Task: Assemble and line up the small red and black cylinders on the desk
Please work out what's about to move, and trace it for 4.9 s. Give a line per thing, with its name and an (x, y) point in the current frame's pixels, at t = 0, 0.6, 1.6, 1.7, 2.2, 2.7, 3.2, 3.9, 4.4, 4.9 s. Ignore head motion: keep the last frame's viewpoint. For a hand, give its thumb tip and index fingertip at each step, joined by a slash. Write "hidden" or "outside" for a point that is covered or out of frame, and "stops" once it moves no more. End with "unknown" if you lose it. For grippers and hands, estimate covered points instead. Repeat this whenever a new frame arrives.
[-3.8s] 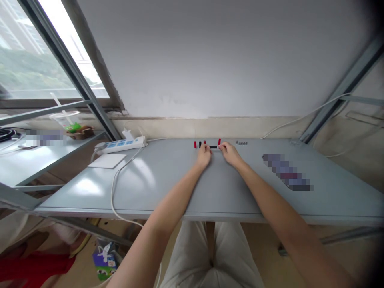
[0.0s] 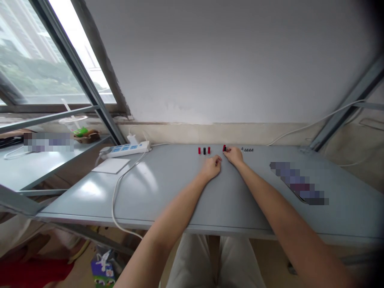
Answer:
small red cylinder: (209, 150) (209, 150) (215, 153) (215, 154) (217, 152) (216, 155) stops
left hand: (218, 163)/(222, 161) (218, 163)/(222, 161) (210, 156)/(208, 148) (211, 157)/(210, 150) (211, 158)/(214, 150) unknown
right hand: (224, 152)/(225, 154) (229, 154)/(228, 155) (230, 155)/(231, 155) (231, 157)/(233, 157) (232, 162)/(234, 165) (231, 161)/(232, 163) (226, 156)/(224, 158) (224, 157)/(223, 161) (223, 160)/(223, 161) (229, 163)/(229, 162)

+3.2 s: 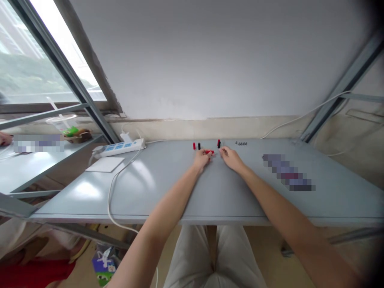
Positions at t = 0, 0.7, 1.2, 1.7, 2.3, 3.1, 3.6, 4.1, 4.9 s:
small red cylinder: (209, 152) (212, 152) (210, 151) (211, 151) (217, 154) (218, 146) stops
small black cylinder: (199, 146) (199, 146) (199, 146) (199, 146) (199, 146) (199, 146) (199, 146) (205, 147) (214, 148)
left hand: (212, 151)/(214, 151) (215, 152)/(216, 152) (212, 150)/(212, 153) (214, 150)/(212, 153) (220, 156)/(218, 157) (220, 150)/(220, 150) (216, 154)/(215, 147) (202, 152)/(198, 138) (211, 149)/(214, 146)
right hand: (220, 150)/(219, 152) (218, 151)/(218, 155) (217, 154)/(217, 155) (223, 157)/(224, 156) (227, 152)/(227, 152) (223, 150)/(224, 151) (224, 150)/(224, 151) (224, 150)/(225, 150) (219, 146)/(218, 154)

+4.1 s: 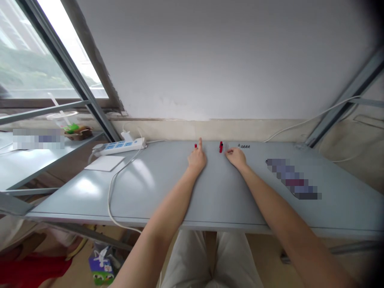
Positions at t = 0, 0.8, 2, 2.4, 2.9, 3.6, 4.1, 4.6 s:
small black cylinder: (207, 149) (216, 151) (214, 151) (212, 150) (219, 154) (220, 150) stops
left hand: (204, 154)/(200, 140) (213, 151)/(216, 148) (218, 153)/(215, 154) (214, 154)/(212, 154) (219, 157)/(218, 157) (222, 155)/(219, 155) (201, 150)/(198, 137) (197, 149)/(198, 147)

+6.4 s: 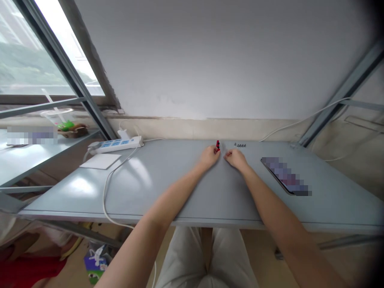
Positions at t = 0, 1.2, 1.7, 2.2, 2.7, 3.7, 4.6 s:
small red cylinder: (216, 150) (215, 153) (217, 154) (217, 155) (210, 149) (193, 146) (194, 146)
left hand: (219, 152)/(218, 153) (212, 153)/(212, 153) (214, 153)/(213, 154) (215, 153)/(215, 155) (213, 152)/(211, 155) (196, 150)/(190, 144) (213, 151)/(212, 151)
right hand: (224, 157)/(225, 158) (228, 157)/(227, 155) (228, 157)/(227, 155) (220, 157)/(219, 154) (218, 156)/(215, 154) (226, 155)/(227, 156) (222, 153)/(225, 153)

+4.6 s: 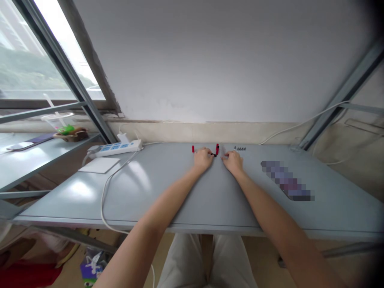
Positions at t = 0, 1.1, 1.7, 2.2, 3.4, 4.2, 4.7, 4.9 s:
small red cylinder: (217, 151) (217, 151) (217, 151) hidden hidden (217, 151) (210, 155) (209, 156)
small black cylinder: (214, 155) (214, 156) (214, 158) (205, 153) (200, 148) stops
left hand: (213, 155)/(212, 155) (210, 156)/(209, 155) (212, 157)/(210, 158) (196, 155)/(190, 149) (194, 157)/(192, 154) (216, 155)/(218, 151) (207, 157)/(207, 156) (205, 157)/(205, 157)
right hand: (223, 157)/(225, 156) (223, 158)/(223, 156) (218, 160)/(216, 158) (205, 159)/(206, 158) (203, 156)/(204, 153) (222, 161)/(221, 157) (220, 161)/(219, 157) (220, 157)/(218, 154)

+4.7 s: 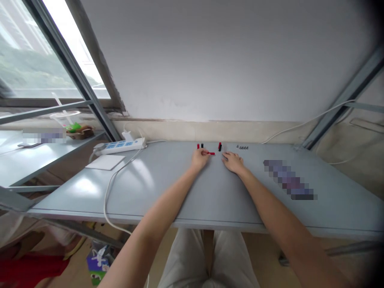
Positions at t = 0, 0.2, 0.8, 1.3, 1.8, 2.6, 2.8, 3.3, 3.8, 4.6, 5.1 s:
small black cylinder: (220, 149) (220, 149) (220, 149) (220, 149) (220, 149) (220, 149) (220, 149) hidden hidden (213, 153) (214, 154)
small red cylinder: (212, 154) (211, 154) (211, 154) (213, 154) (212, 150) (207, 147) stops
left hand: (209, 155)/(209, 154) (208, 155)/(208, 155) (208, 154)/(208, 154) (210, 154)/(210, 153) (201, 149)/(202, 150) (198, 149)/(200, 150) (207, 153)/(209, 152) (221, 157)/(221, 145) (219, 151)/(223, 148) (211, 155)/(208, 155) (211, 154)/(209, 154)
right hand: (222, 159)/(221, 155) (222, 155)/(220, 153) (223, 149)/(223, 152) (216, 155)/(217, 155) (213, 155)/(214, 155) (206, 154)/(208, 152) (214, 156)/(214, 155) (227, 156)/(226, 155) (225, 157)/(223, 154) (223, 155)/(222, 153) (228, 149)/(226, 150)

